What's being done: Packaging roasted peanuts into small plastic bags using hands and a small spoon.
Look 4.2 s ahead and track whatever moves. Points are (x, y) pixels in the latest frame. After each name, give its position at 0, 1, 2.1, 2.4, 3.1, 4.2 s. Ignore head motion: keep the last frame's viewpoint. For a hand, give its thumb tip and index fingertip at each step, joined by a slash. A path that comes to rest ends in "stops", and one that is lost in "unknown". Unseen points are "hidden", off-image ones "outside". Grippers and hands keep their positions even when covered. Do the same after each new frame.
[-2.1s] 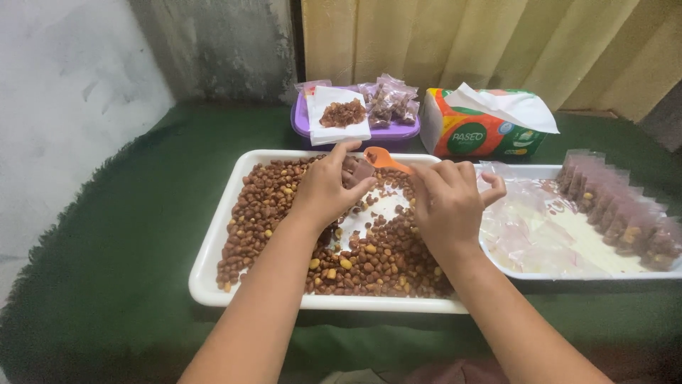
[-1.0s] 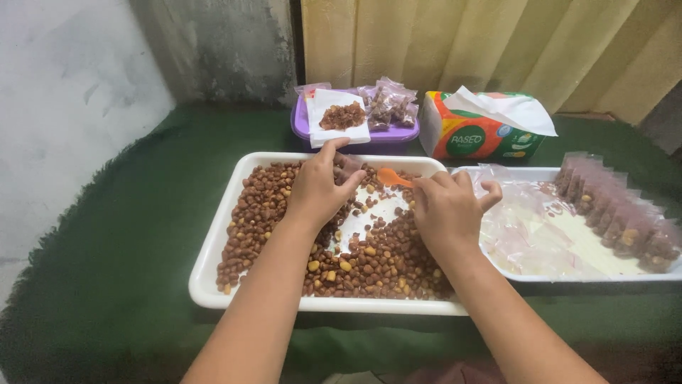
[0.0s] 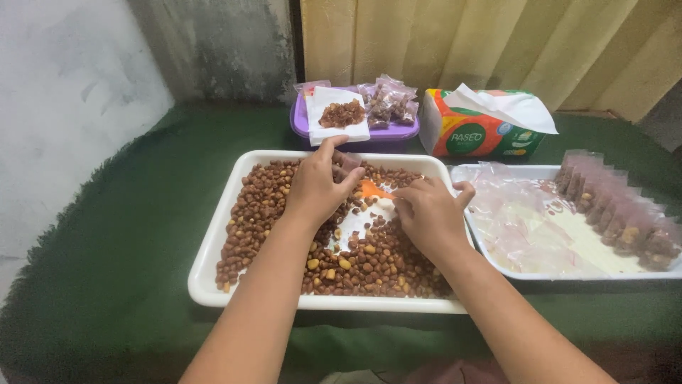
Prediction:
small orange plastic spoon: (376, 192) (391, 165) (388, 161) (360, 196) stops
small clear bag of peanuts: (345, 166) (352, 169) (350, 168) (316, 151) (319, 151) (322, 151)
left hand: (361, 172)/(346, 142) (365, 177)/(351, 143) (367, 179)/(351, 142) (330, 146)/(308, 117) stops
right hand: (401, 203)/(396, 202) (416, 174)/(416, 173) (412, 171)/(413, 168) (388, 194)/(385, 196) (393, 198)/(385, 200) (386, 200)/(381, 202)

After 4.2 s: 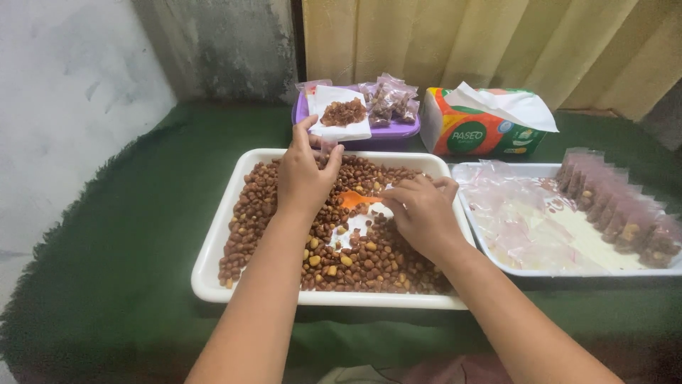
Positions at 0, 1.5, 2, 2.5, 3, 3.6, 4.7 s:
small orange plastic spoon: (362, 199) (392, 182) (396, 192) (387, 195) (373, 198) (379, 188) (386, 169)
small clear bag of peanuts: (324, 151) (336, 159) (336, 159) (337, 160) (337, 162) (337, 162) (359, 176)
left hand: (337, 148)/(315, 119) (349, 161)/(332, 127) (348, 161)/(330, 125) (349, 162)/(331, 127) (350, 163)/(331, 129) (350, 163)/(331, 129) (373, 187)/(361, 142)
right hand: (388, 200)/(383, 202) (417, 182)/(414, 183) (430, 186)/(426, 189) (423, 189)/(417, 194) (406, 199)/(399, 202) (415, 193)/(409, 189) (419, 173)/(413, 172)

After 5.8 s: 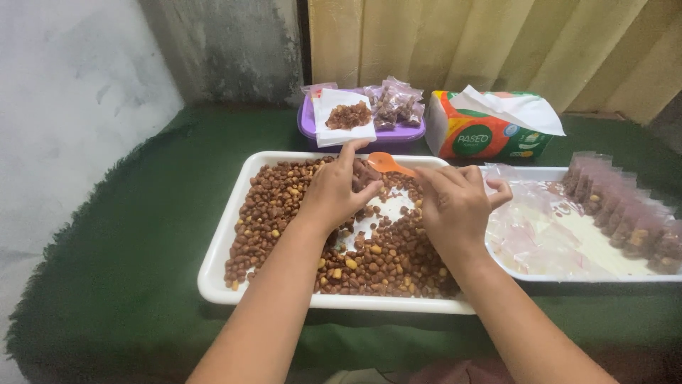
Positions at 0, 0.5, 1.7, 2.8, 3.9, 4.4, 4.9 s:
small orange plastic spoon: (391, 165) (392, 207) stops
small clear bag of peanuts: (364, 175) (369, 179) (389, 185) (392, 190) (381, 195) stops
left hand: (377, 185)/(366, 144) (392, 176)/(364, 130) (384, 180)/(386, 175) (393, 185)/(393, 182) (383, 182)/(388, 183) stops
right hand: (423, 175)/(415, 171) (385, 200)/(388, 192) (403, 184)/(404, 183) (407, 180)/(408, 183) (393, 193)/(392, 188) stops

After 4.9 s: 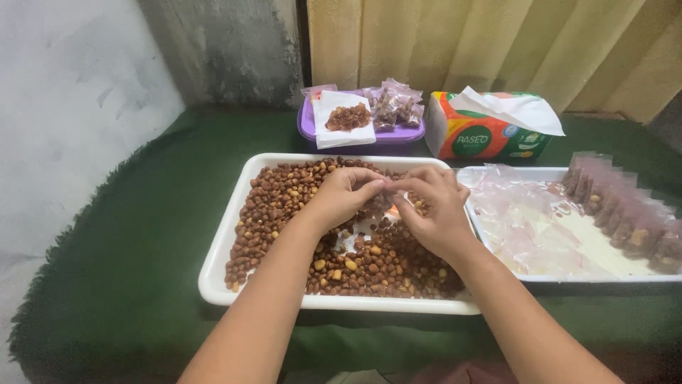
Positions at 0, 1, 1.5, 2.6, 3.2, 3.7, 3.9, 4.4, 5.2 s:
small clear bag of peanuts: (379, 198) (386, 200) (391, 201) (390, 190) (391, 191) (391, 197) (391, 196) (396, 198) (585, 206)
left hand: (382, 183)/(388, 183) (392, 191)/(390, 190) (390, 199)/(386, 191) (389, 201)/(387, 173) (388, 204)/(391, 170) (383, 187)/(384, 184) (384, 186)/(382, 185) (387, 190)/(385, 185) (577, 200)/(562, 195)
right hand: (392, 198)/(387, 187) (398, 192)/(400, 192) (398, 190)/(401, 189) (410, 182)/(407, 185) (401, 192)/(401, 191) (400, 191)/(401, 189) (406, 189)/(405, 188) (405, 189)/(403, 187) (605, 198)/(595, 195)

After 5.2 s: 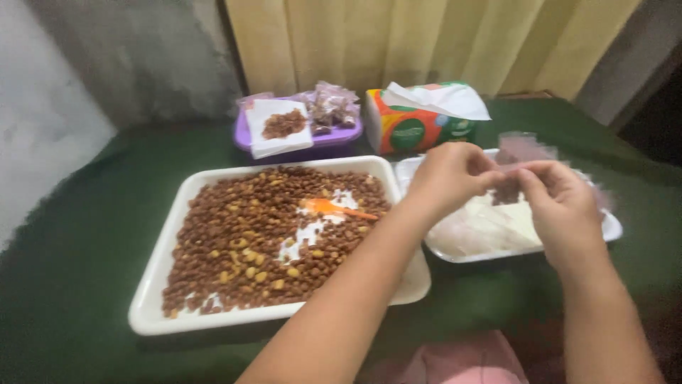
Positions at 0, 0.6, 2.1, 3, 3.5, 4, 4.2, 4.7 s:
small clear bag of peanuts: (507, 186) (590, 206) (575, 211) (573, 208) hidden hidden hidden (546, 217)
small empty clear plastic bag: hidden hidden hidden hidden hidden (452, 150) (456, 159) (381, 193)
left hand: (497, 181)/(486, 178) (584, 182)/(560, 201) (566, 209)/(556, 188) (558, 203)/(556, 189) (461, 157)/(452, 153) (448, 153)/(440, 131) (445, 163)/(443, 135) (373, 200)/(373, 172)
right hand: (524, 176)/(515, 174) (567, 213)/(584, 219) (586, 221)/(604, 227) (567, 216)/(584, 223) (527, 195)/(531, 194) (524, 186)/(524, 182) (505, 176)/(498, 162) (396, 184)/(389, 186)

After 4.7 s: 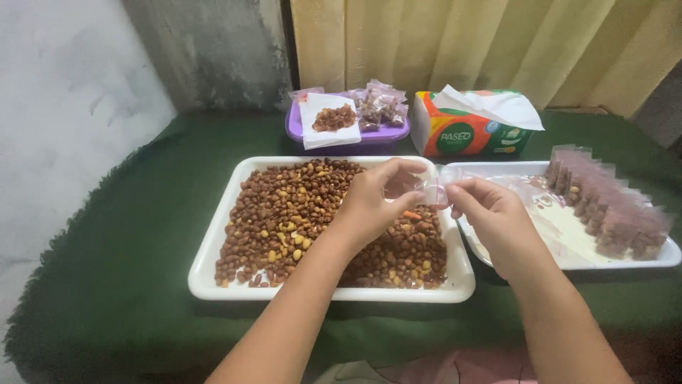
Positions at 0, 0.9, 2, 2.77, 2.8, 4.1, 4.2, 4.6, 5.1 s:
small orange plastic spoon: (410, 215) (410, 215) (384, 272) (345, 273) (340, 272) (372, 197) (369, 206) (388, 207) (423, 253)
small empty clear plastic bag: (430, 193) (396, 200) (326, 171) (316, 164) (316, 164) (316, 164) (316, 164) (319, 165) (323, 167)
left hand: (422, 200)/(424, 171) (404, 209)/(405, 188) (339, 176)/(328, 157) (333, 162)/(314, 149) (334, 162)/(313, 149) (335, 163)/(313, 149) (334, 163)/(314, 150) (333, 169)/(316, 151) (336, 171)/(318, 151)
right hand: (447, 186)/(438, 188) (424, 195)/(423, 203) (435, 268)/(426, 269) (389, 262)/(384, 262) (386, 262)/(380, 263) (408, 213)/(408, 210) (409, 221)/(403, 218) (428, 216)/(432, 213) (473, 239)/(470, 244)

